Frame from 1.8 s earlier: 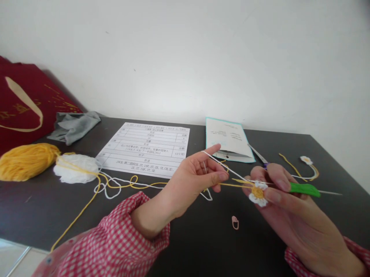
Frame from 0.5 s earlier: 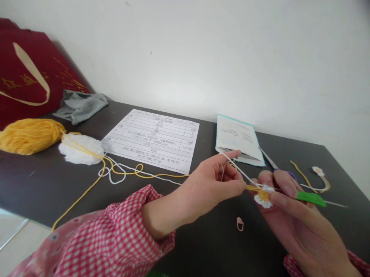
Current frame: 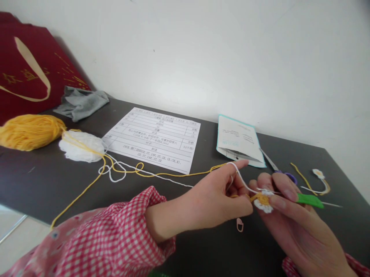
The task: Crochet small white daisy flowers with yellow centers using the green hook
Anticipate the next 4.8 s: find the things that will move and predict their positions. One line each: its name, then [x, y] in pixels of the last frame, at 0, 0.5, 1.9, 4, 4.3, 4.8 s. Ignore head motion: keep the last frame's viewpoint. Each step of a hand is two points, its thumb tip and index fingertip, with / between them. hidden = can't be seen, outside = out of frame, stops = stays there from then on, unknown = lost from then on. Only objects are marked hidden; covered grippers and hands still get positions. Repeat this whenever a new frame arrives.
green crochet hook: [306, 200] [304, 202] [366, 226] hidden [309, 258] [335, 249]
crocheted white and yellow daisy in progress: [264, 201] [260, 202] [274, 204] [276, 203] [267, 200] [263, 199]
left hand: [256, 209]/[250, 164] [253, 170]/[247, 164] [179, 131]/[182, 133] [276, 211]/[259, 173] [281, 217]/[258, 179] [273, 204]/[254, 190]
right hand: [269, 195]/[287, 199] [261, 195]/[281, 201] [280, 202]/[309, 222] unknown

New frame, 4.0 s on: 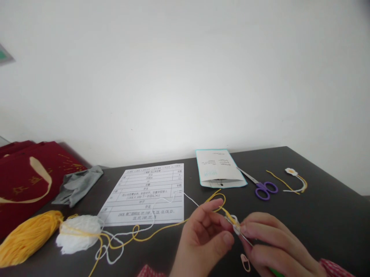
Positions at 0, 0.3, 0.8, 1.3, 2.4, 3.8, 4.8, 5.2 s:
green crochet hook: hidden [272, 270] [279, 252] [263, 236] [265, 227] [267, 246] [254, 274] [242, 239]
crocheted white and yellow daisy in progress: [236, 226] [232, 226] [229, 226] [226, 225] [232, 220] [231, 224] [231, 240] [226, 230]
left hand: [235, 235]/[222, 202] [239, 239]/[224, 208] [235, 228]/[227, 219] [237, 233]/[227, 211] [225, 228]/[218, 198] [230, 230]/[210, 191] [229, 236]/[222, 204] [227, 225]/[216, 195]

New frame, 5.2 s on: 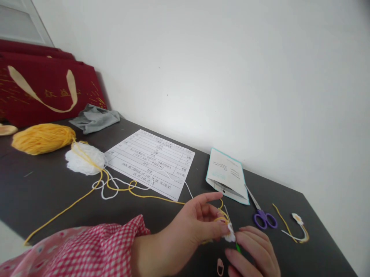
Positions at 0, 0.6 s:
green crochet hook: [238, 248] [250, 275]
crocheted white and yellow daisy in progress: [229, 232] [234, 246]
left hand: [241, 230]/[224, 196] [244, 248]/[239, 213]
right hand: [231, 260]/[223, 254] [232, 256]/[236, 270]

